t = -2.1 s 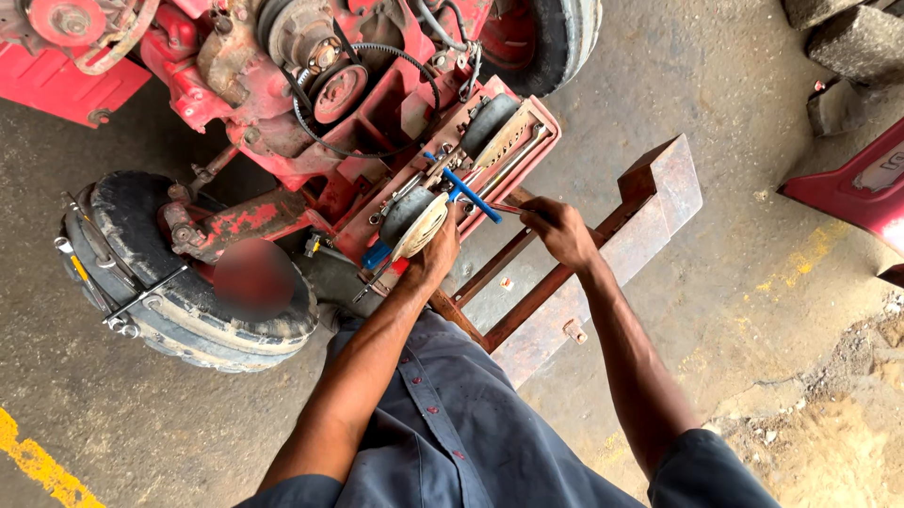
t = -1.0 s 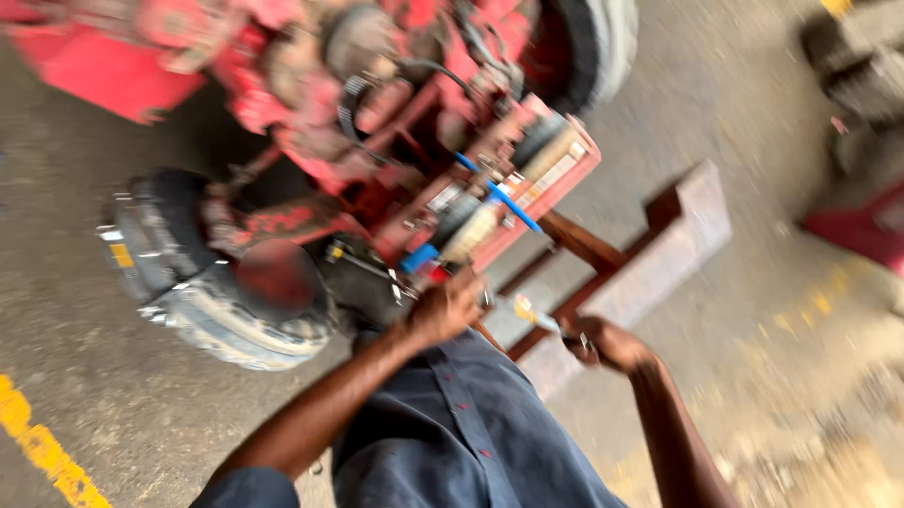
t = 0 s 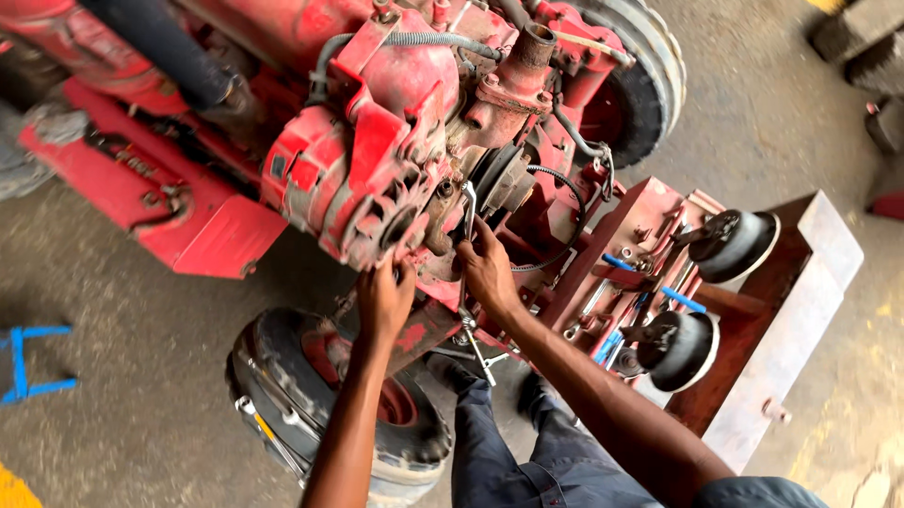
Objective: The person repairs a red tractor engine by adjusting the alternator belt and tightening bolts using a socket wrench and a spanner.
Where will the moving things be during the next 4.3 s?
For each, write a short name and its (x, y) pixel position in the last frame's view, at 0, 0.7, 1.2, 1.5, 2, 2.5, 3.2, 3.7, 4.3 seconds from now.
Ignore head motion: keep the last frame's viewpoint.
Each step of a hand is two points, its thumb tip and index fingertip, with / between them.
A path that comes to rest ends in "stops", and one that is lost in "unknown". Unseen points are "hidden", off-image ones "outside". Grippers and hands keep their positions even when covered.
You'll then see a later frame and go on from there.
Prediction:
silver offset ring spanner with yellow label: (466, 243) (446, 226) (436, 233) (434, 237) (416, 252) (402, 245) (406, 257) (445, 236) (446, 244)
left hand: (411, 262)/(403, 258) (436, 239)/(437, 235) (431, 227)/(427, 218) (428, 231)/(422, 221) (432, 235)/(427, 224) (432, 236)/(428, 225) (431, 240)/(425, 226) (427, 227)/(421, 213) (411, 221)/(408, 204)
right hand: (466, 247)/(470, 214) (441, 210)/(445, 210) (437, 226)/(442, 207) (434, 228)/(437, 213) (410, 343)/(400, 334) (396, 361)/(391, 351) (381, 354)/(370, 354) (441, 233)/(439, 241) (446, 244)/(448, 251)

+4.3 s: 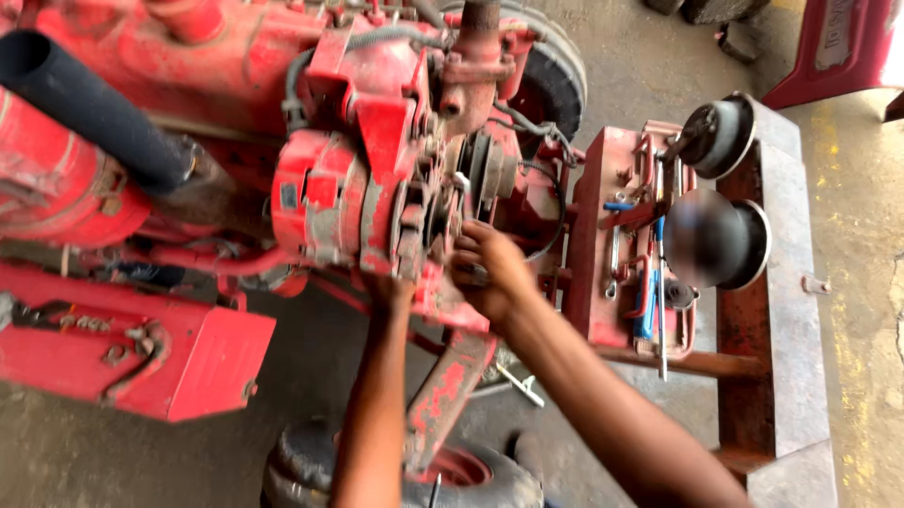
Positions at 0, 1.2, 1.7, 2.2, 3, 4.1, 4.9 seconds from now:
silver offset ring spanner with yellow label: (468, 223) (448, 228) (446, 229) (436, 280) (443, 284) (444, 228) (453, 234)
left hand: (410, 233)/(400, 218) (416, 232)/(410, 214) (415, 241)/(409, 223) (406, 239)/(399, 222) (411, 246)/(401, 257) (426, 235)/(419, 219) (434, 242)/(422, 223)
right hand: (467, 224)/(473, 228) (450, 246)/(450, 216) (442, 254)/(449, 223) (450, 282)/(446, 267) (412, 363)/(409, 360) (445, 252)/(455, 232) (439, 268)/(455, 237)

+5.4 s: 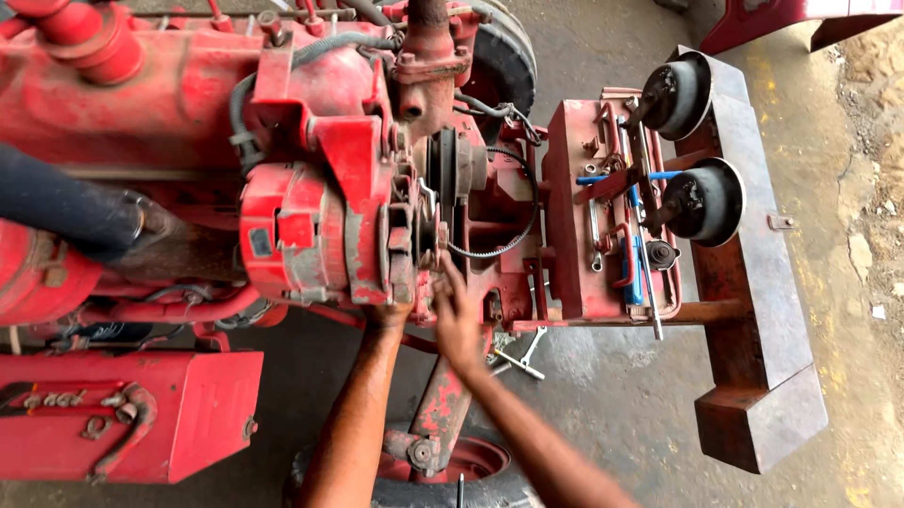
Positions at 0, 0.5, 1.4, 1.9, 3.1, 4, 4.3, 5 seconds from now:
silver offset ring spanner with yellow label: (436, 240) (459, 254) (429, 242) (435, 260) (499, 259) (441, 121) (442, 134) (443, 254)
left hand: (408, 258)/(396, 235) (398, 256)/(394, 238) (399, 257)/(388, 231) (404, 253)/(382, 228) (412, 248)/(384, 226) (442, 256)/(420, 231) (444, 259)/(416, 238) (431, 255)/(434, 253)
right hand: (435, 291)/(444, 258) (463, 305)/(466, 272) (421, 242)/(403, 234) (435, 296)/(437, 260) (521, 251)/(512, 228) (432, 149)/(431, 136) (423, 158)/(427, 161) (461, 315)/(456, 292)

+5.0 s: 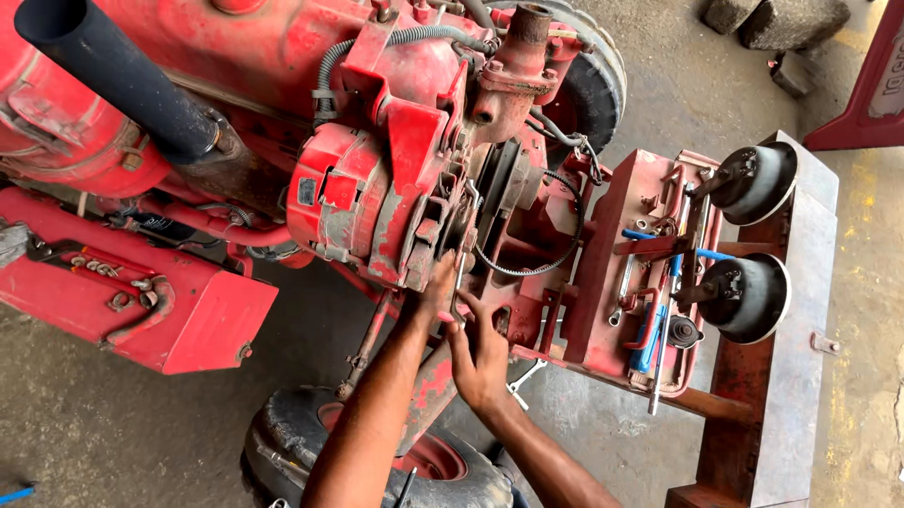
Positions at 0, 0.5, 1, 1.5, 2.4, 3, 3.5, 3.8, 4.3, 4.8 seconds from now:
silver offset ring spanner with yellow label: (462, 254) (461, 243) (494, 236) (491, 221) (465, 247) (496, 209) (476, 231) (468, 244) (469, 254) (489, 230)
left hand: (456, 249)/(460, 248) (452, 248)/(461, 249) (456, 258)/(449, 245) (449, 259)/(438, 248) (455, 254)/(453, 236) (451, 262)/(439, 243) (447, 256)/(444, 250) (446, 257)/(447, 242) (456, 258)/(458, 241) (457, 249)/(462, 240)
right hand: (458, 318)/(461, 294) (443, 281)/(439, 284) (490, 281)/(503, 241) (481, 213)/(469, 226) (453, 288)/(477, 252) (488, 194)/(492, 214) (479, 233)/(472, 213) (458, 282)/(483, 235) (449, 288)/(478, 250) (484, 228)/(473, 221)

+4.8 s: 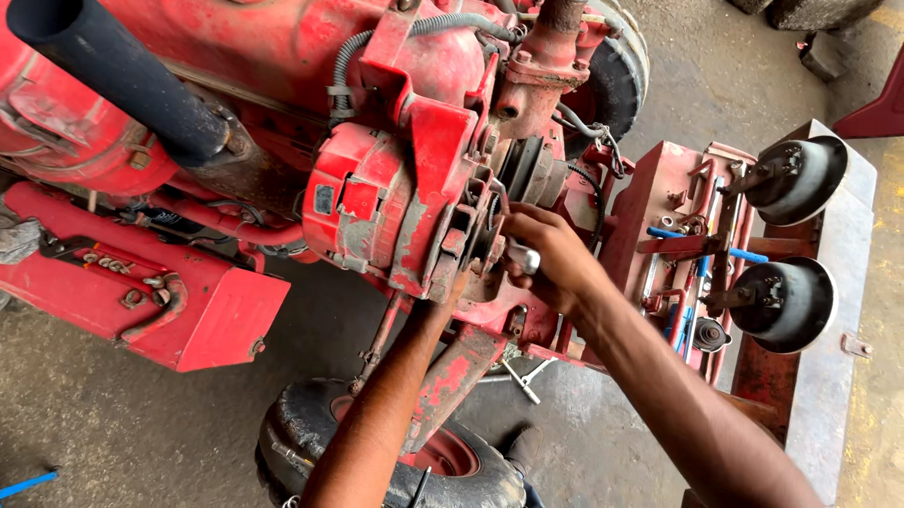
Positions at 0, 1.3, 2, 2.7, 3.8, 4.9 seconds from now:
silver offset ring spanner with yellow label: (510, 226) (493, 246) (502, 234) (481, 248) (483, 246) (499, 206)
left hand: (473, 241)/(478, 231) (476, 263)/(471, 232) (455, 257)/(448, 237) (451, 259)/(446, 249) (452, 261)/(449, 248) (456, 252)/(453, 231)
right hand: (506, 225)/(492, 216) (483, 263)/(507, 214) (489, 232)/(493, 202) (492, 225)/(508, 182) (489, 209)/(502, 176) (496, 165)/(489, 165)

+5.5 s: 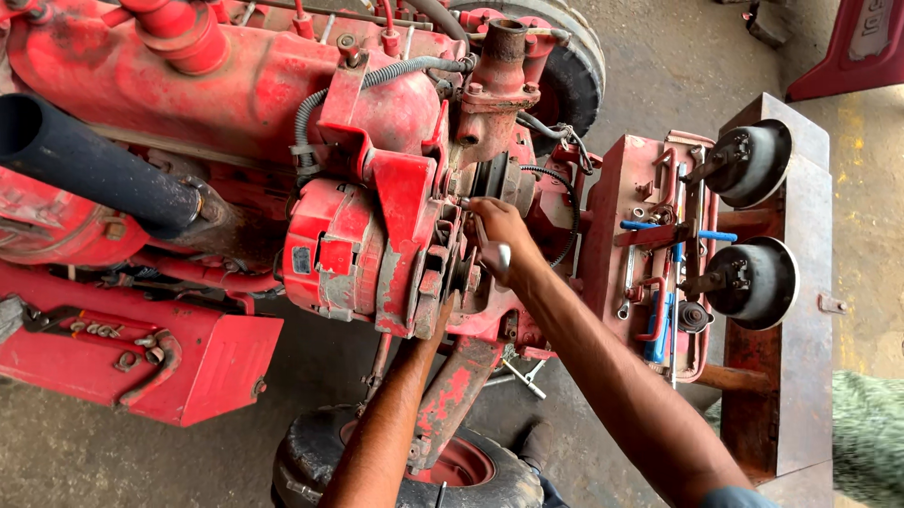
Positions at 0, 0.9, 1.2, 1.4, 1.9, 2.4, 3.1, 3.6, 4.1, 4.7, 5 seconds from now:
silver offset ring spanner with yellow label: (482, 233) (465, 284) (473, 291) (481, 255) (434, 279) (460, 255) (467, 288) (477, 297) (463, 288) (485, 320) (538, 331)
left hand: (448, 278)/(442, 259) (449, 273)/(445, 256) (448, 274)/(445, 256) (450, 274)/(448, 257) (514, 226)/(515, 209) (425, 271)/(425, 255) (421, 280)/(419, 267) (422, 279)/(421, 265) (423, 272)/(422, 258) (411, 275)/(418, 264) (431, 264)/(416, 251)
right hand: (477, 208)/(465, 209) (459, 246)/(466, 212) (469, 241)/(473, 206) (466, 211)/(466, 202) (427, 260)/(431, 218) (457, 219)/(455, 220) (461, 248)/(466, 214) (470, 243)/(473, 219) (465, 237)/(466, 217) (492, 280)/(501, 254) (536, 293)/(531, 299)

